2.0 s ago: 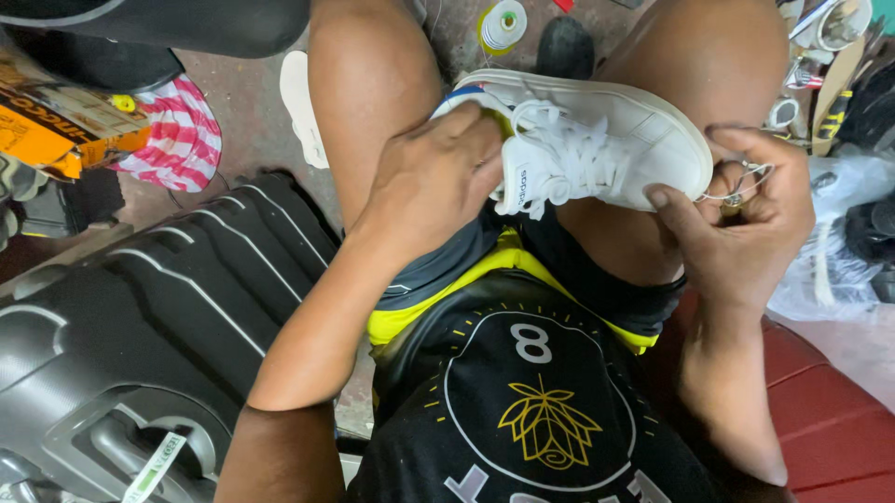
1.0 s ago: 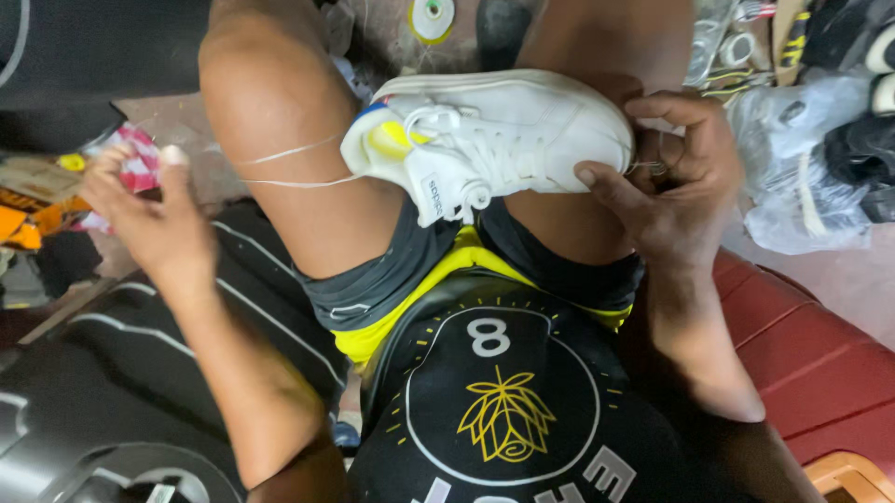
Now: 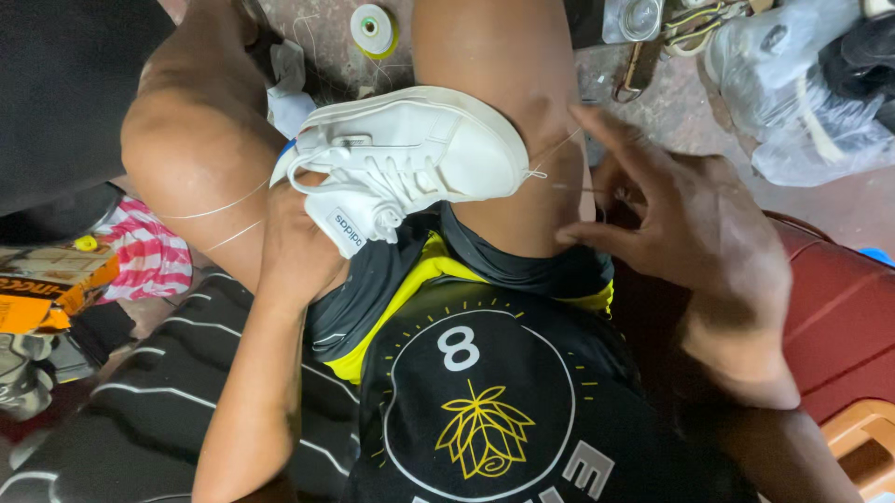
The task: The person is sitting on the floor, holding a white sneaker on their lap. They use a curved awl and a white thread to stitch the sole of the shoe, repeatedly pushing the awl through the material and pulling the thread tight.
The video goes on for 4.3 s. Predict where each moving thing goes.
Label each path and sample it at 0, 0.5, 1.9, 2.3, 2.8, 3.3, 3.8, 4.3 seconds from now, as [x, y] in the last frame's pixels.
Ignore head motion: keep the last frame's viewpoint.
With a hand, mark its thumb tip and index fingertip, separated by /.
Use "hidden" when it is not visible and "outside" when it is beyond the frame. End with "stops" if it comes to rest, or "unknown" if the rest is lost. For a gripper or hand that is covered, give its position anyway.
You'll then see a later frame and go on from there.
white sneaker: [403, 156] [400, 155] [394, 153] [388, 145] [396, 142] [388, 144] [391, 145] [379, 148]
awl with brass-colored handle: [622, 200] [637, 163] [613, 144] [613, 181] [621, 186] hidden hidden hidden
white thread: [538, 170] [549, 168] [567, 132] stops
left hand: [373, 203]/[373, 182] [368, 214]/[367, 174] [323, 136]/[369, 126] [313, 136]/[357, 103] [285, 108]/[327, 53] [368, 209]/[371, 131] [359, 193]/[394, 121] [373, 192]/[420, 128]
right hand: [554, 241]/[581, 91] [586, 174]/[592, 179] [618, 145]/[595, 132] [551, 181]/[534, 154] [554, 180]/[538, 151] [568, 175]/[543, 149] [563, 190]/[533, 158] [533, 182]/[526, 169]

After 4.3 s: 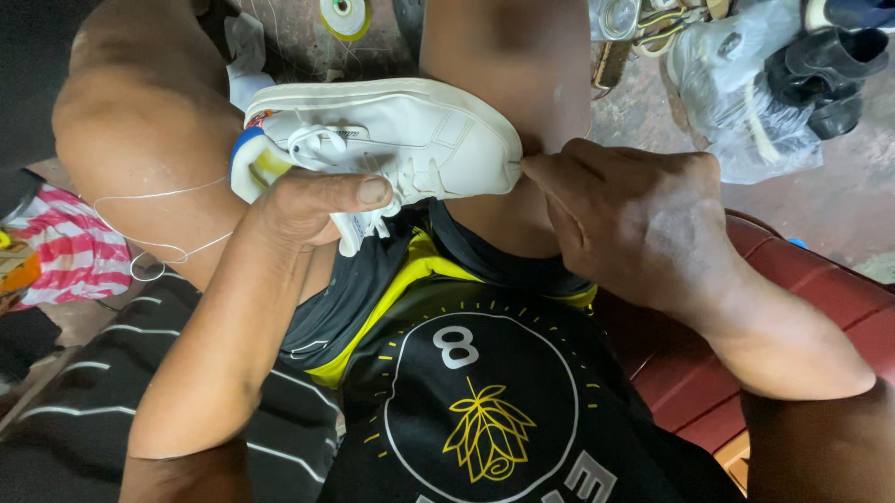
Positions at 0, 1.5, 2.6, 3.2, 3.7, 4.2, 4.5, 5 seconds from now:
white sneaker: [380, 144] [340, 169] [399, 141] [394, 149] [390, 141] [390, 144] [386, 146] [395, 156]
awl with brass-colored handle: hidden [572, 218] [592, 179] [561, 167] [559, 177] [544, 169] [555, 161] [627, 143]
white thread: [161, 251] [297, 255] [181, 183] [174, 184] [169, 177] [167, 179] [170, 183] [563, 154]
left hand: [376, 193]/[423, 124] [301, 263]/[283, 268] [378, 212]/[391, 185] [382, 222]/[395, 193] [379, 203]/[393, 178] [368, 212]/[374, 178] [361, 219]/[368, 188] [325, 224]/[344, 189]
right hand: [546, 185]/[540, 172] [336, 272]/[329, 229] [581, 187]/[598, 168] [572, 177]/[585, 167] [560, 184]/[565, 165] [541, 179]/[570, 177] [545, 177]/[620, 167] [619, 137]/[672, 143]

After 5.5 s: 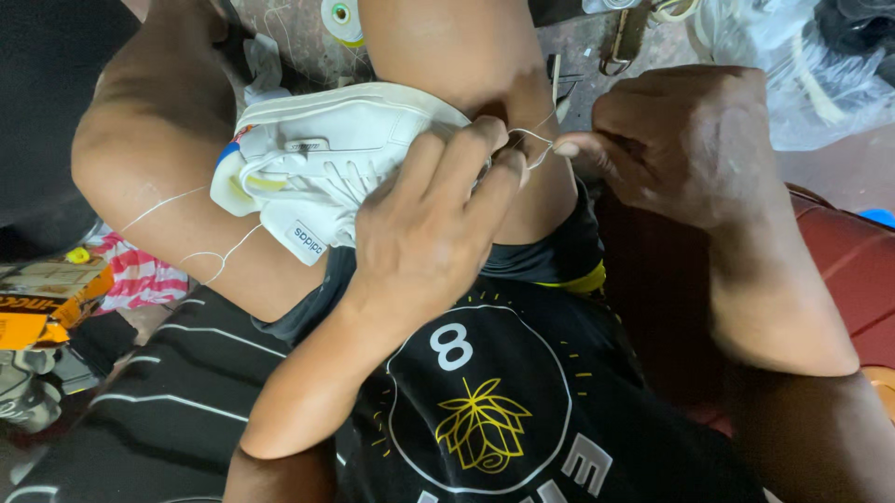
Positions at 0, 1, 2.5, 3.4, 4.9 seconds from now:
white sneaker: [343, 156] [342, 154] [360, 158] [360, 151] [354, 167]
white thread: [531, 140] [236, 242] [314, 248] [252, 231] [496, 185]
left hand: [500, 180]/[511, 155] [521, 203]/[532, 87] [283, 263]/[269, 285] [116, 282]/[89, 296] [334, 222]/[335, 202]
right hand: [552, 149]/[629, 146] [527, 182]/[544, 159] [460, 187]/[486, 115] [465, 174]/[489, 114] [507, 185]/[527, 182]

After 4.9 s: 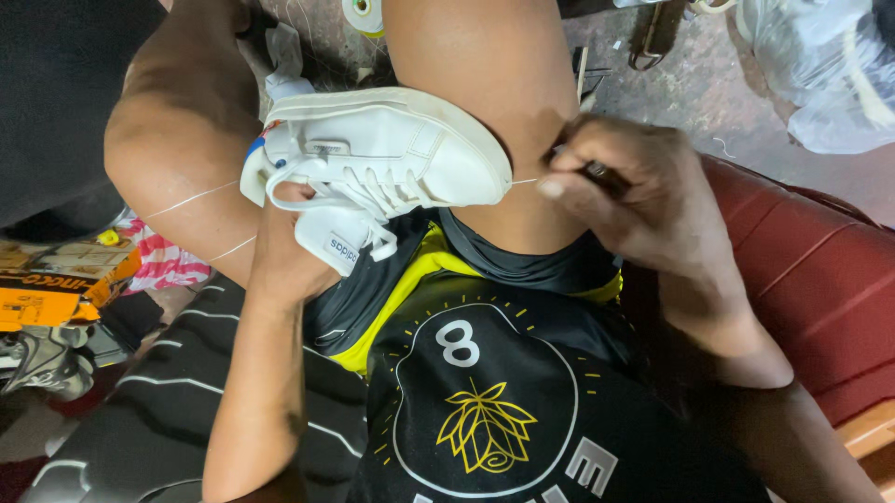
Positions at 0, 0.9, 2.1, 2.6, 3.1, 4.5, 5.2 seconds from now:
white sneaker: [380, 161] [380, 155] [343, 163] [341, 157] [347, 142] [318, 166] [263, 203]
awl with brass-colored handle: [598, 172] [559, 146] [480, 227] [470, 212] hidden hidden hidden
white thread: [524, 182] [526, 127] [183, 194] [183, 194] [183, 194] [183, 194] [218, 276]
left hand: [359, 215]/[360, 195] [276, 206]/[314, 153] [256, 144]/[263, 30] [299, 182]/[315, 98] [343, 203]/[349, 129] [373, 200]/[391, 155] [213, 283]/[172, 266]
right hand: [537, 183]/[558, 181] [550, 89]/[551, 134] [495, 230]/[473, 203] [492, 224]/[475, 198] [525, 185]/[499, 158] [503, 169]/[522, 160] [377, 315]/[359, 241]

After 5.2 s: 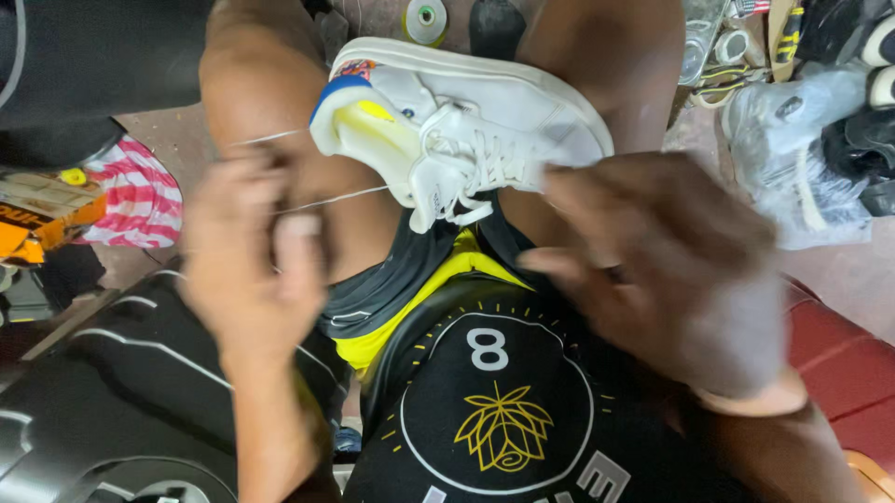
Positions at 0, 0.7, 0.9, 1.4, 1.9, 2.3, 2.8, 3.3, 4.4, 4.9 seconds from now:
white sneaker: [461, 126] [485, 122] [488, 127] [468, 142] [459, 141] [458, 137] [451, 132] [441, 141] [548, 120] [515, 110]
awl with brass-colored handle: hidden [693, 219] [693, 219] [667, 169] [659, 162] [651, 169] [649, 174] [619, 170] hidden [654, 214]
white thread: [336, 200] [299, 132] [300, 134] [287, 139] [280, 130] [284, 128] [272, 132] [266, 134] [638, 167] [682, 193]
left hand: [305, 212]/[280, 180] [395, 176]/[400, 170] [451, 187]/[454, 174] [441, 205]/[457, 174] [429, 207]/[442, 192] [434, 204]/[445, 189] [426, 189]/[434, 174] [406, 204]/[412, 181] [522, 191]/[508, 166] [667, 154]/[691, 128]
right hand: [521, 260]/[553, 178] [452, 214]/[468, 201] [470, 226]/[481, 211] [660, 175]/[686, 158] [660, 171]/[679, 149] [648, 174]/[670, 162] [649, 170]/[659, 165] [615, 178]/[646, 168] [660, 183]/[721, 196] [597, 256]/[639, 189]

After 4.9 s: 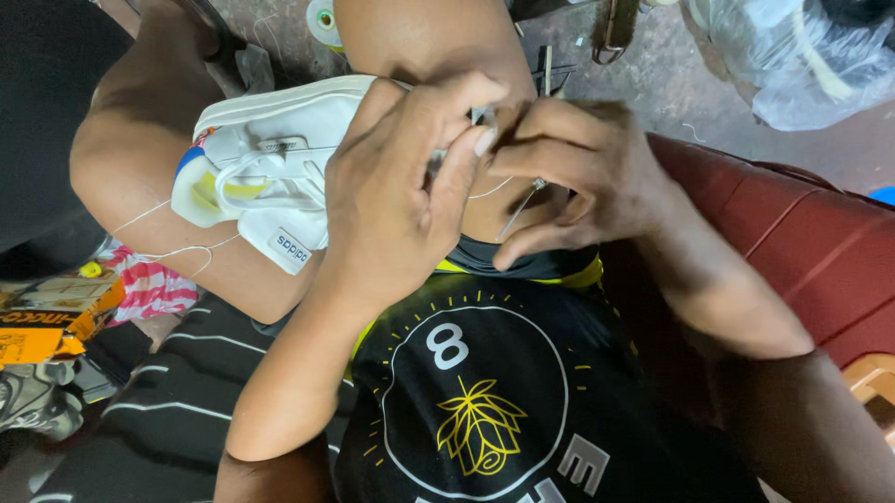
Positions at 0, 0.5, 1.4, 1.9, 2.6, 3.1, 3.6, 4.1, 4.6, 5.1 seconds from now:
white sneaker: [287, 156] [256, 161] [287, 165] [302, 160] [293, 172] [341, 170] [360, 158] [361, 165] [357, 168] [349, 175]
awl with brass-colored handle: [540, 183] [734, 30] [574, 143] hidden hidden hidden [523, 108] [533, 144] [515, 144] [511, 157]
white thread: [489, 189] [455, 123] [507, 167] [501, 139] [485, 188] [485, 165] [194, 298] [216, 265] [232, 253] [493, 156]
left hand: [485, 135]/[486, 104] [417, 136]/[437, 50] [473, 173]/[499, 73] [506, 216]/[473, 40] [500, 208]/[439, 56] [271, 264]/[201, 226] [87, 325]/[145, 322] [175, 287]/[158, 332] [184, 285]/[187, 260] [332, 230]/[325, 200]
right hand: [492, 247]/[510, 164] [677, 71]/[681, 60] [559, 167]/[559, 181] [589, 98]/[578, 106] [553, 170]/[526, 139] [440, 209]/[474, 129] [455, 168]/[481, 104] [456, 162]/[483, 118] [444, 168]/[471, 111] [445, 209]/[470, 115]

